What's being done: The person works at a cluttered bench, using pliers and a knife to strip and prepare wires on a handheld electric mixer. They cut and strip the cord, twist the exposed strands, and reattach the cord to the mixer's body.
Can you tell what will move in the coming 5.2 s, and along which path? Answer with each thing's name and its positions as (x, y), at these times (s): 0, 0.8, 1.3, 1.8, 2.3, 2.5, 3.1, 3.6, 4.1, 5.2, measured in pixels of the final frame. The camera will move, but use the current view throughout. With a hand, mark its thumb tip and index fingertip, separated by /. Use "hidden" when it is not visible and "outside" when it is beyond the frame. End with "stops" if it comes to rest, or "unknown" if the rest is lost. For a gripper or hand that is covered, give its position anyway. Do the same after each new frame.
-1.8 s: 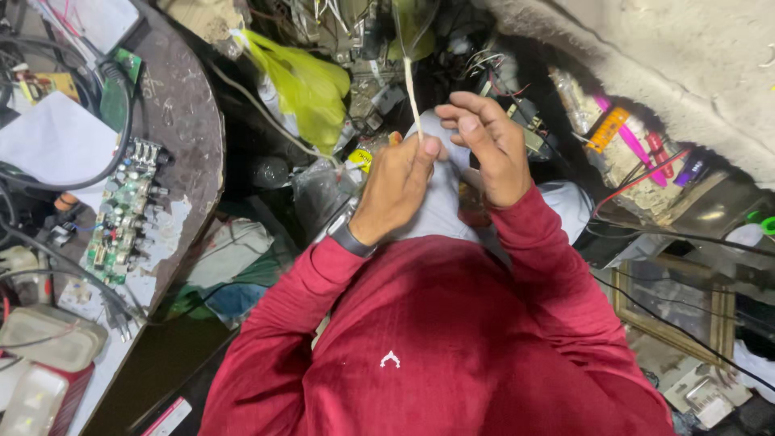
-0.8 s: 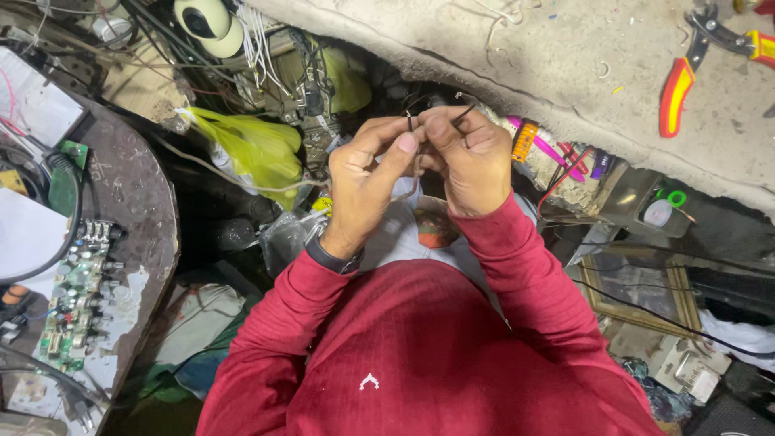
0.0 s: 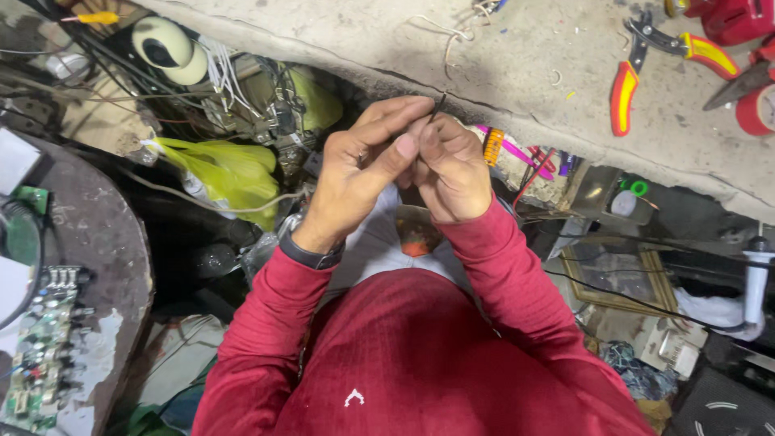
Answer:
beige power cord with black wire ends: (424, 131) (422, 87) (444, 96) (444, 99) (445, 89) (443, 78) (454, 94) (446, 73) (461, 95) (448, 77)
left hand: (408, 144)/(419, 112) (424, 85)/(422, 73) (448, 90)/(450, 75) (453, 98)/(459, 86) (458, 100)/(459, 88) (454, 86)/(455, 77) (459, 99)/(462, 88) (455, 78)/(453, 74) (465, 100)/(465, 91) (457, 79)/(449, 74)
right hand: (436, 133)/(417, 140) (456, 77)/(462, 67) (481, 99)/(479, 95) (487, 89)/(487, 90) (479, 92)/(485, 85) (471, 91)/(478, 85) (484, 81)/(492, 81) (475, 85)/(478, 86) (491, 87)/(500, 87) (484, 86)/(491, 91)

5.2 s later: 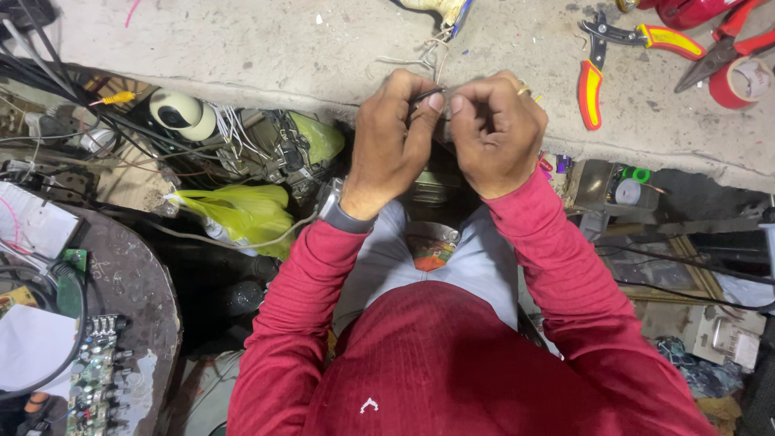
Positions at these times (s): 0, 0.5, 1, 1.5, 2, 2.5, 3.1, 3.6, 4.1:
beige power cord with black wire ends: (425, 94) (413, 83) (419, 86) (454, 104) (445, 85) (450, 88) (455, 84) (450, 86) (448, 91)
left hand: (433, 95)/(426, 92) (425, 90)/(426, 92) (432, 94)/(429, 91) (439, 104)/(456, 86) (454, 91)/(449, 83) (447, 101)/(451, 78) (454, 91)/(454, 76) (456, 96)/(452, 79) (451, 98)/(448, 85)
right hand: (459, 97)/(466, 101) (458, 74)/(455, 59) (463, 94)/(450, 82) (481, 91)/(472, 106) (485, 94)/(482, 81) (473, 84)/(472, 92) (492, 88)/(488, 69) (482, 90)/(483, 89) (502, 88)/(499, 80)

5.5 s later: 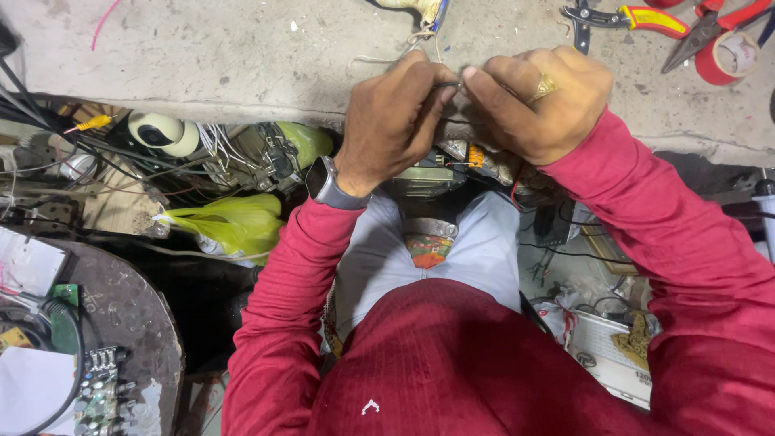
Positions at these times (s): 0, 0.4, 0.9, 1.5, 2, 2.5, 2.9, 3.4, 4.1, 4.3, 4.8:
beige power cord with black wire ends: (451, 84) (448, 97) (441, 86) (428, 119) (414, 124) (377, 132) (348, 126) (414, 132) (482, 113) (487, 128) (499, 126)
left hand: (452, 91)/(448, 78) (441, 102)/(444, 82) (447, 92)/(445, 77) (392, 114)/(369, 65) (400, 127)/(376, 85) (368, 142)/(363, 133) (348, 125)/(340, 122) (394, 92)/(394, 85) (478, 114)/(481, 107) (482, 124)/(483, 117) (477, 125)/(492, 120)
right hand: (482, 89)/(474, 73) (460, 91)/(457, 103) (481, 103)/(466, 75) (507, 81)/(520, 82) (453, 120)/(444, 94) (394, 126)/(403, 116) (369, 65)/(357, 39) (458, 107)/(470, 103) (512, 131)/(512, 129) (517, 130)/(519, 130) (524, 118)/(527, 122)

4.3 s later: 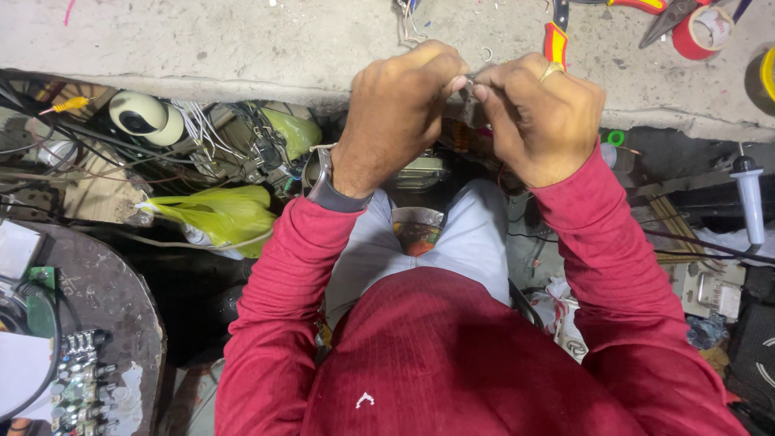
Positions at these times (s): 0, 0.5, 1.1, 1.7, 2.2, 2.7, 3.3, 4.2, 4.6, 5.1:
beige power cord with black wire ends: (463, 85) (474, 84) (452, 83) (429, 62) (411, 61) (413, 50) (409, 50) (407, 27) (418, 47) (420, 37)
left hand: (457, 81)/(458, 74) (453, 83)/(467, 76) (435, 78)/(445, 71) (425, 63)/(421, 54) (403, 56)/(405, 54) (409, 49)/(402, 41) (403, 44)/(403, 47) (412, 35)/(414, 41) (412, 53)/(412, 38) (411, 37)/(408, 34)
right hand: (491, 87)/(492, 86) (499, 76)/(501, 79) (462, 69)/(462, 72) (443, 65)/(447, 55) (426, 56)/(430, 50) (428, 49)/(434, 48) (423, 57)/(425, 64) (438, 28)/(418, 9) (446, 46)/(440, 57) (446, 42)/(434, 10)

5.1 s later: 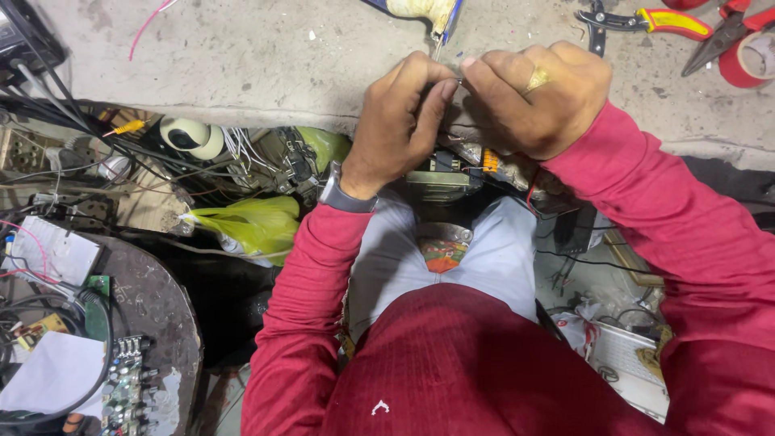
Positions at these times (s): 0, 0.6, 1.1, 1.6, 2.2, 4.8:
blue and white handheld mixer: (418, 6) (418, 6) (418, 6) (418, 6) (418, 6) outside
beige power cord with black wire ends: (458, 85) (456, 100) (454, 92) (452, 102) (451, 96) (369, 138)
left hand: (449, 83)/(445, 80) (437, 107)/(448, 91) (443, 91)/(440, 88) (438, 106)/(443, 94) (447, 98)/(443, 92) (152, 160)/(98, 145)
right hand: (484, 89)/(473, 63) (473, 78)/(470, 87) (486, 105)/(469, 98) (462, 105)/(470, 97) (479, 113)/(465, 91) outside

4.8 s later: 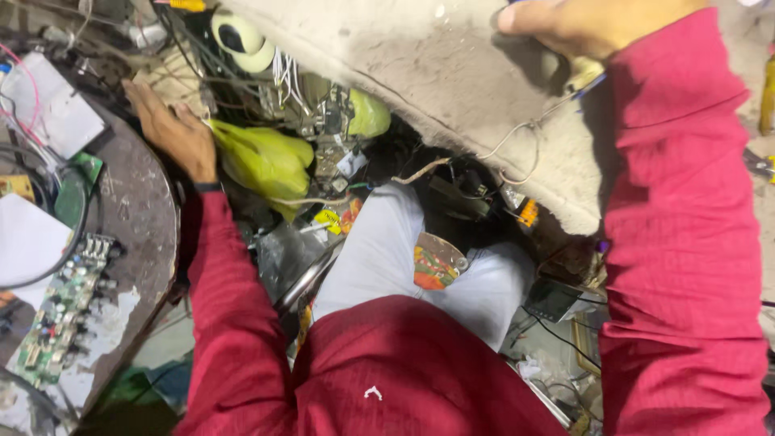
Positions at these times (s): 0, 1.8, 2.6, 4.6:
blue and white handheld mixer: (579, 63) outside outside (454, 26)
left hand: (173, 85)/(121, 48) outside outside unknown
right hand: (516, 24)/outside (485, 40)/outside (467, 40)/outside (461, 77)/(490, 64)

